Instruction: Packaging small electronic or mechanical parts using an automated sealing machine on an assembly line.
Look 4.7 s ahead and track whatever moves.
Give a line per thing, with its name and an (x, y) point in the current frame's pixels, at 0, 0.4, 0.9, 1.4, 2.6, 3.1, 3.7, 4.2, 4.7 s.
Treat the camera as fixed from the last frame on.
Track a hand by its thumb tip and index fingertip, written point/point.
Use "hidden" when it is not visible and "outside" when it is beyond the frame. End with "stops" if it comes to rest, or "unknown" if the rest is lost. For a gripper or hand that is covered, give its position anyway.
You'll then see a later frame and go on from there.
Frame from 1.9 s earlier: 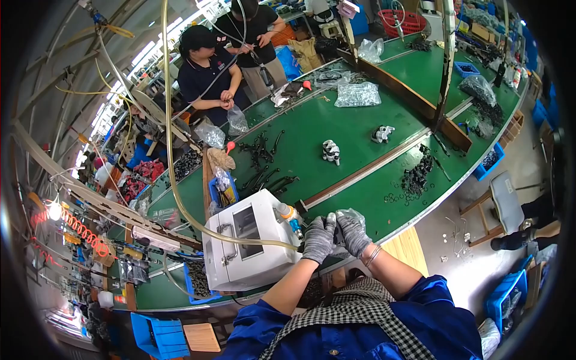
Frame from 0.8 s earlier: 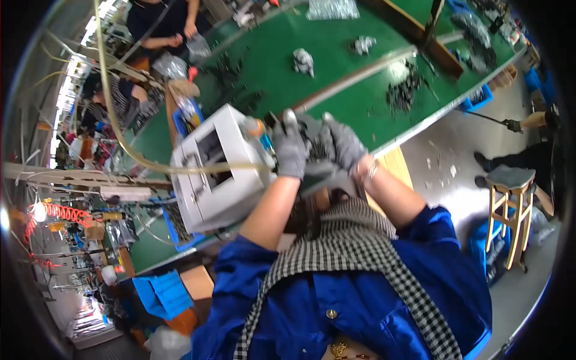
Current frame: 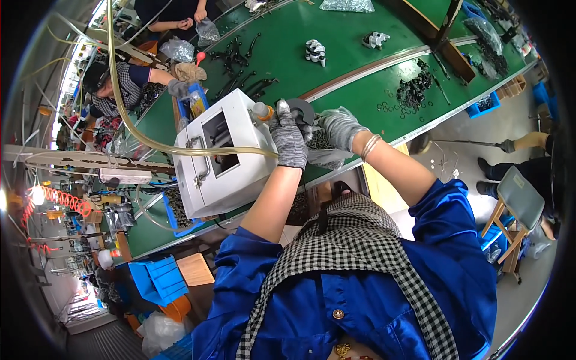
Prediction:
dark ring magnet: (298, 113) (304, 114) (302, 119) (300, 113) (313, 116) (289, 99) (295, 115) (313, 134) (310, 159)
left hand: (280, 100)/(293, 114) (285, 101)/(299, 112) (285, 104)/(298, 113) (282, 101)/(297, 110) (297, 106)/(303, 110) (269, 94)/(281, 98) (278, 102)/(294, 112) (311, 131)/(307, 123) (305, 157)/(303, 156)
right hand: (323, 128)/(319, 123) (327, 127)/(323, 122) (322, 134)/(321, 129) (319, 138)/(318, 130) (328, 107)/(324, 119) (328, 116)/(333, 118) (323, 133)/(318, 120) (308, 113)/(304, 109) (325, 133)/(324, 130)

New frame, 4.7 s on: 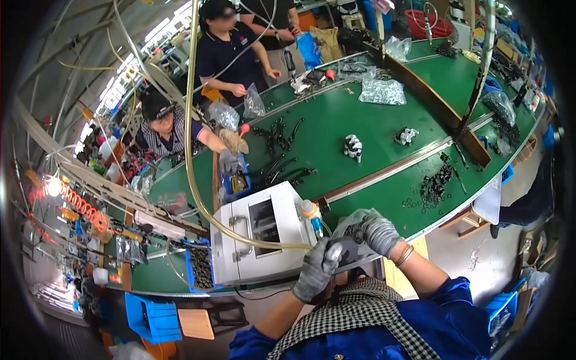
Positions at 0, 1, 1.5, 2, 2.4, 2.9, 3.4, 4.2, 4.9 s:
dark ring magnet: (342, 251) (294, 282) (230, 246) (248, 225) hidden hidden hidden hidden hidden
left hand: (339, 250)/(336, 247) (283, 278)/(280, 268) (232, 246)/(226, 239) (250, 226)/(245, 220) (265, 219)/(261, 218) (289, 194)/(288, 191) (307, 204)/(310, 208) (301, 217)/(311, 221) (312, 211)/(319, 214)
right hand: (356, 228)/(355, 225) (304, 276)/(308, 266) (310, 272)/(312, 266) (311, 269)/(316, 266) (308, 263)/(314, 263) (307, 278)/(314, 271) (297, 270)/(306, 265) (297, 272)/(305, 267) (298, 272)/(300, 268)

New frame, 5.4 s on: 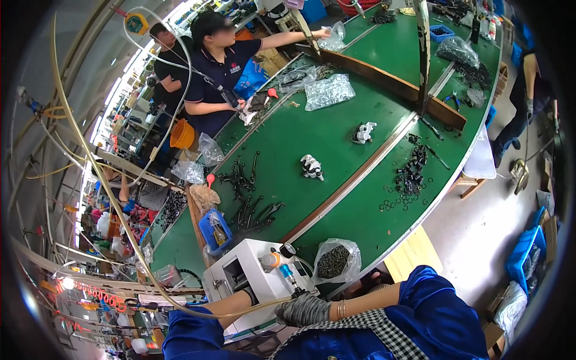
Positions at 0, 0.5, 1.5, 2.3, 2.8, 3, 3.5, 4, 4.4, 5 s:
left hand: (278, 261)/(287, 263) (282, 260)/(291, 263) (283, 261)/(288, 264) (290, 259)/(288, 263) (286, 261)/(288, 263) (277, 258)/(287, 260) (286, 259)/(287, 262) (287, 261)/(290, 262) (282, 261)/(287, 260) (279, 262)/(286, 260)

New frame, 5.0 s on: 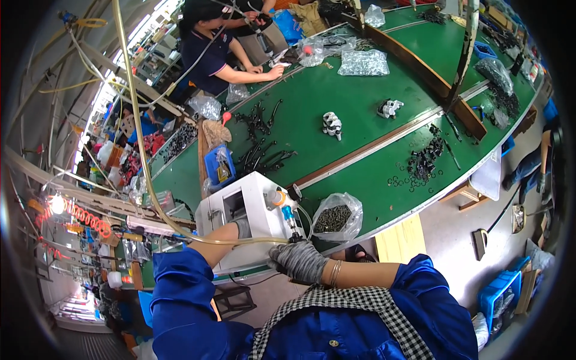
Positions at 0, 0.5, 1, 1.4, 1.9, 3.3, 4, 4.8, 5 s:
dark ring magnet: hidden hidden hidden hidden (246, 228) (318, 210) (321, 205) hidden hidden
left hand: (280, 204)/(287, 204) (266, 198)/(276, 199) (260, 198)/(274, 201) (265, 184)/(276, 184) (253, 212)/(256, 219) (326, 210)/(323, 217) (326, 197)/(325, 205) (328, 189)/(316, 191) (334, 188)/(320, 188)
right hand: (273, 263)/(278, 257) (274, 261)/(281, 255) (278, 263)/(283, 256) (276, 260)/(284, 255) (275, 258)/(284, 254) (322, 192)/(319, 204) (332, 187)/(327, 200) (335, 177)/(322, 184) (339, 179)/(325, 185)

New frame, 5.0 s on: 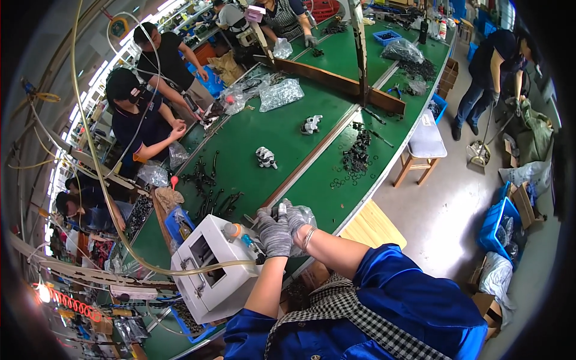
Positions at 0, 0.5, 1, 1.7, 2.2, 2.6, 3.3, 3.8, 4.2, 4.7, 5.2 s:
left hand: (280, 206)/(269, 212) (274, 200)/(268, 208) (267, 202)/(260, 211) (263, 205)/(257, 212) (265, 207)/(258, 214) (262, 209)/(260, 214) (264, 211)/(259, 216) (264, 209)/(265, 213) (264, 210)/(260, 213) (263, 210)/(263, 214) (263, 211)/(262, 217)
right hand: (283, 199)/(273, 207) (276, 188)/(269, 200) (273, 196)/(274, 205) (268, 207)/(265, 209) (276, 201)/(266, 210) (274, 199)/(265, 210) (274, 201)/(273, 217) (277, 203)/(274, 213) (277, 202)/(271, 212) (273, 207)/(274, 214) (277, 207)/(275, 215)

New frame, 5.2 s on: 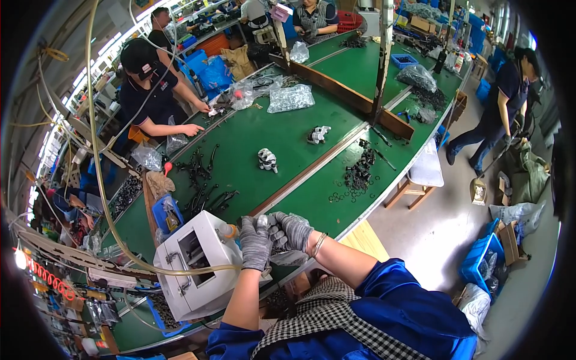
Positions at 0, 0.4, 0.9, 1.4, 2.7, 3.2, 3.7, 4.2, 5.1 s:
dark ring magnet: (265, 224) (268, 224) (269, 221) (267, 227) (268, 225) (272, 230) (275, 229) (278, 237) (275, 237)
left hand: (263, 216)/(261, 223) (268, 216)/(262, 222) (264, 218)/(253, 218) (256, 218)/(259, 227) (257, 220)/(262, 229) (264, 224)/(267, 234) stops
right hand: (276, 213)/(273, 222) (272, 214)/(268, 220) (273, 217)/(269, 217) (277, 211)/(275, 222) (280, 237)/(273, 220) (279, 236)/(273, 223) (278, 229)/(278, 219) (281, 234)/(281, 228) (287, 234)/(284, 225)

